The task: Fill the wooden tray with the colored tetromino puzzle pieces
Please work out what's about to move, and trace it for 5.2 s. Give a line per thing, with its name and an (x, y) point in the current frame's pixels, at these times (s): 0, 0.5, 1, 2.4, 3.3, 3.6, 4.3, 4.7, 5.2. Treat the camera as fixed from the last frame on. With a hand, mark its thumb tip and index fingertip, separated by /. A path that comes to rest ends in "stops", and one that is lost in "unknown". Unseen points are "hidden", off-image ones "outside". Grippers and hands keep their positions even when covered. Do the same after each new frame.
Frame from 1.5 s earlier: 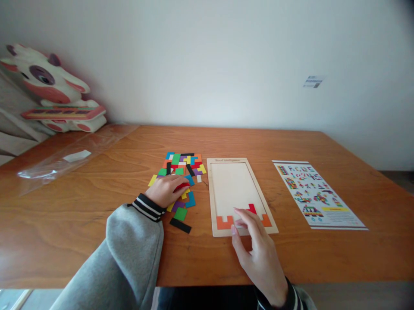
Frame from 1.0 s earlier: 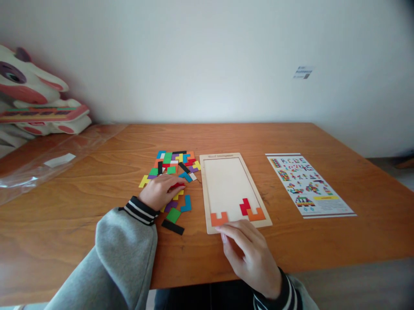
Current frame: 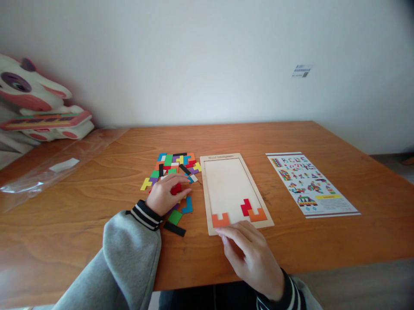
red Z-shaped puzzle piece: (176, 189) (182, 187) (183, 191) (231, 212) (227, 204) (226, 204) (226, 210) stops
left hand: (189, 188)/(188, 183) (189, 190)/(186, 185) (188, 189)/(193, 188) (210, 207)/(213, 206) (215, 216)/(220, 214) (216, 223)/(225, 211) (217, 229)/(225, 217) (220, 239)/(228, 217) (219, 238)/(226, 219)
right hand: (227, 237)/(217, 235) (227, 237)/(216, 234) (227, 237)/(217, 234) (238, 221)/(236, 213) (236, 219)/(228, 211) (234, 221)/(226, 209) (257, 219)/(254, 202) (245, 231)/(231, 212) (252, 223)/(247, 202)

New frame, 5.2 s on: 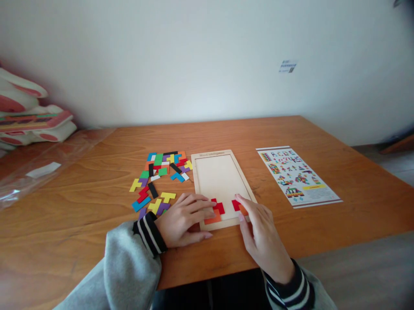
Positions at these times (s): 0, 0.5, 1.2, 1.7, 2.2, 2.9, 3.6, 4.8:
green square puzzle piece: (163, 171) (163, 171) (163, 173) (164, 180) (163, 183) (180, 203) (186, 203) (186, 203)
left hand: (210, 235)/(217, 215) (210, 233)/(213, 213) (174, 183)/(170, 171) (170, 181)/(169, 175) (170, 181)/(172, 177) (190, 204)/(190, 199) (181, 191)/(183, 185) (185, 181)/(187, 176)
right hand: (242, 217)/(236, 198) (236, 215)/(242, 192) (235, 217)/(243, 193) (236, 216)/(245, 192) (240, 213)/(249, 191) stops

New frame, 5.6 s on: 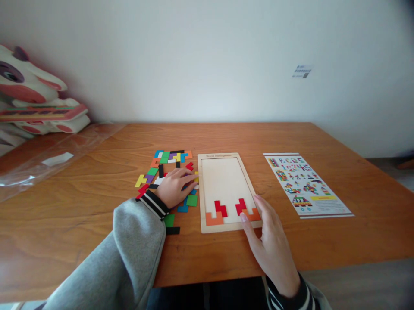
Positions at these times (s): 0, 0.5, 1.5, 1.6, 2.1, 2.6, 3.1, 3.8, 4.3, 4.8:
yellow T-shaped puzzle piece: (196, 177) (193, 177) (198, 183) (206, 190) (232, 224) (231, 217) (233, 216) (237, 215) stops
left hand: (196, 182)/(197, 177) (194, 181)/(194, 174) (204, 186)/(200, 181) (211, 192)/(207, 189) (231, 220)/(230, 222) (228, 214)/(229, 215) (229, 221)/(231, 220) (227, 226)/(237, 221) (227, 227)/(234, 223) (226, 227)/(236, 220)
right hand: (245, 217)/(255, 197) (244, 217)/(254, 197) (248, 217)/(255, 197) (250, 217)/(255, 199) (238, 232)/(233, 222) (240, 225)/(239, 210) (238, 228)/(231, 221) (243, 227)/(239, 210) (244, 228)/(238, 214) (247, 226)/(242, 210)

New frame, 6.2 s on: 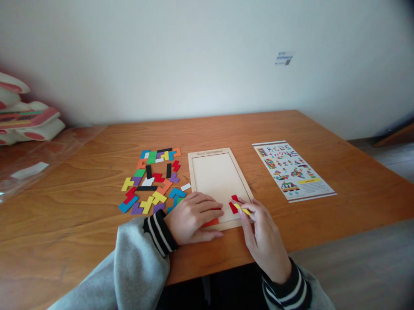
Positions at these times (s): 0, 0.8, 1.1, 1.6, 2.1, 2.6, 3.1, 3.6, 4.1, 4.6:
yellow T-shaped puzzle piece: (243, 209) (254, 209) (258, 209) (262, 202) (257, 194) (260, 197) stops
purple L-shaped puzzle piece: (174, 178) (174, 178) (174, 178) (174, 178) (176, 180) (188, 189) (207, 204) (215, 212) (246, 200) (247, 199)
left hand: (223, 235)/(224, 215) (224, 238)/(224, 212) (224, 232)/(222, 212) (179, 179)/(176, 175) (179, 180)/(181, 175) (175, 179)/(182, 174) (196, 209)/(209, 205) (197, 212)/(208, 208) (140, 176)/(130, 177) (139, 179)/(136, 177)
right hand: (242, 214)/(239, 208) (255, 216)/(245, 198) (248, 212)/(251, 193) (257, 210)/(262, 198) (259, 199)/(264, 189) (260, 197)/(265, 188) (226, 221)/(222, 210) (226, 216)/(221, 212) (255, 206)/(253, 202) (254, 207)/(252, 198)

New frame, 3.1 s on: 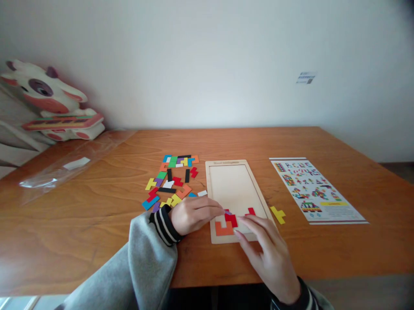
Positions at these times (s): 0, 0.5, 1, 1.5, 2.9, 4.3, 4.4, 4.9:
purple L-shaped puzzle piece: (227, 212) (235, 221) (265, 214) (266, 214) (250, 224) stops
purple L-shaped puzzle piece: (158, 182) (158, 182) (159, 181) (159, 180) (159, 180) (233, 223) (237, 227) (249, 230)
left hand: (215, 215)/(228, 214) (217, 218)/(227, 216) (164, 178)/(155, 178) (162, 181)/(159, 178) (164, 179)/(161, 180) (235, 231)/(243, 218) (241, 237)/(250, 223) (248, 245)/(251, 221)
right hand: (244, 232)/(241, 220) (244, 227)/(239, 223) (274, 222)/(272, 217) (273, 223)/(271, 213) (255, 240)/(247, 228) (255, 245)/(252, 227) (256, 246)/(251, 230) (257, 240)/(252, 230)

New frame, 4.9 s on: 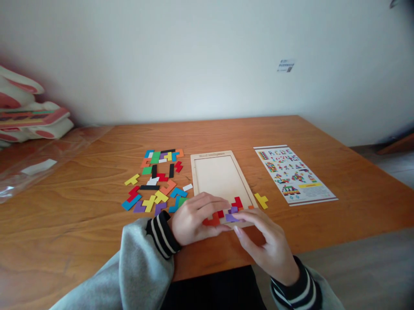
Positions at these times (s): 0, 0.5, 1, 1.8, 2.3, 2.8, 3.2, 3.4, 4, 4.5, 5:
black bar puzzle piece: (164, 238) (164, 238) (164, 238) (164, 238) (164, 238) (168, 239) (173, 232) (173, 234) (186, 208) (182, 227) (182, 227)
left hand: (230, 233)/(232, 209) (228, 237)/(226, 213) (228, 234)/(224, 216) (227, 237)/(224, 217) (199, 207)/(202, 197) (164, 258)/(170, 215) (166, 234)/(179, 227) (170, 237)/(181, 227) (182, 212)/(187, 209) (177, 221)/(179, 211) (172, 199)/(180, 187)
right hand: (239, 227)/(234, 218) (233, 224)/(226, 220) (231, 227)/(223, 221) (238, 223)/(228, 216) (238, 223)/(232, 212) (238, 224)/(232, 211) (238, 223)/(234, 211) (243, 218)/(241, 204) stops

